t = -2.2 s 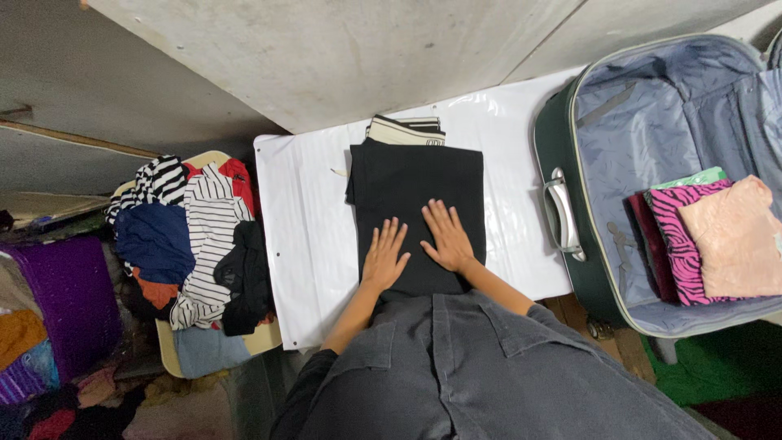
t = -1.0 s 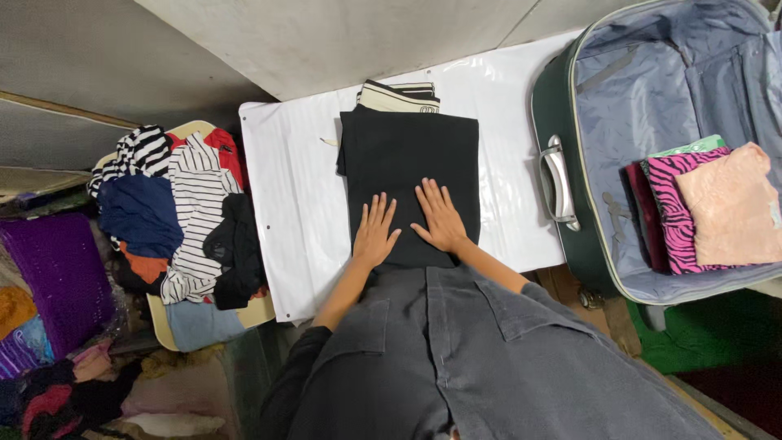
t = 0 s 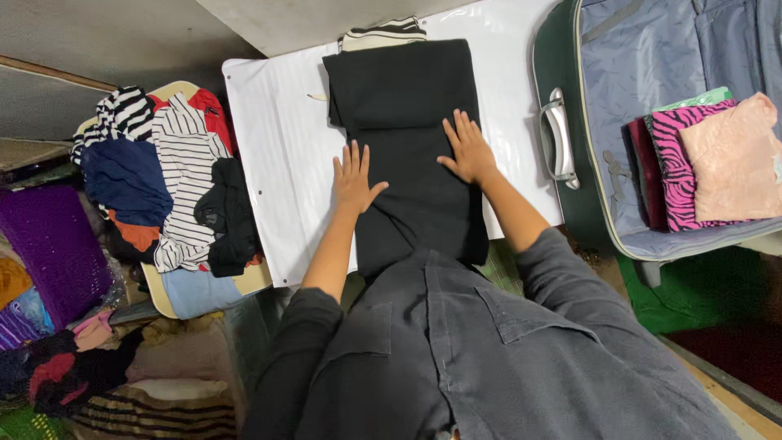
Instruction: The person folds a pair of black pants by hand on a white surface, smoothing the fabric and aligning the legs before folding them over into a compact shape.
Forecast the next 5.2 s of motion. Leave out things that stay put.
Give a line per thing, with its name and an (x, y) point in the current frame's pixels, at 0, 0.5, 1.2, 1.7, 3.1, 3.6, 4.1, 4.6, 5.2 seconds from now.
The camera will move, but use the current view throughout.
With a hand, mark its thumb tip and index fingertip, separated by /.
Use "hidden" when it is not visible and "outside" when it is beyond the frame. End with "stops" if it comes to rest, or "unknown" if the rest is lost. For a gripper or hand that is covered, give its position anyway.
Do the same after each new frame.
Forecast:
left hand: (387, 183)/(364, 146) (397, 207)/(373, 185) (372, 251)/(378, 242) (373, 245)/(367, 241) (415, 223)/(409, 190) (370, 210)/(350, 186) (417, 224)/(410, 193) (410, 213)/(397, 182) (429, 218)/(422, 188)
right hand: (437, 159)/(447, 119) (455, 173)/(458, 137) (453, 184)/(456, 151) (453, 184)/(457, 150) (424, 223)/(426, 187) (471, 190)/(492, 159) (427, 224)/(429, 189) (443, 198)/(457, 162) (422, 188)/(431, 156)

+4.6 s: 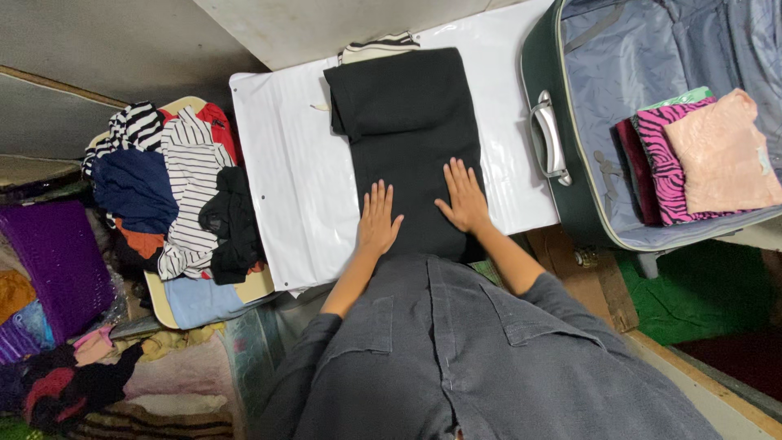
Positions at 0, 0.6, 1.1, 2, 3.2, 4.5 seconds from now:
left hand: (403, 216)/(389, 185) (422, 220)/(414, 190) (400, 225)/(386, 194) (401, 234)/(387, 203) (375, 209)/(363, 182) (356, 254)/(355, 251)
right hand: (435, 200)/(448, 164) (415, 190)/(422, 158) (443, 215)/(457, 181) (436, 224)/(447, 187) (446, 193)/(452, 162) (459, 240)/(474, 248)

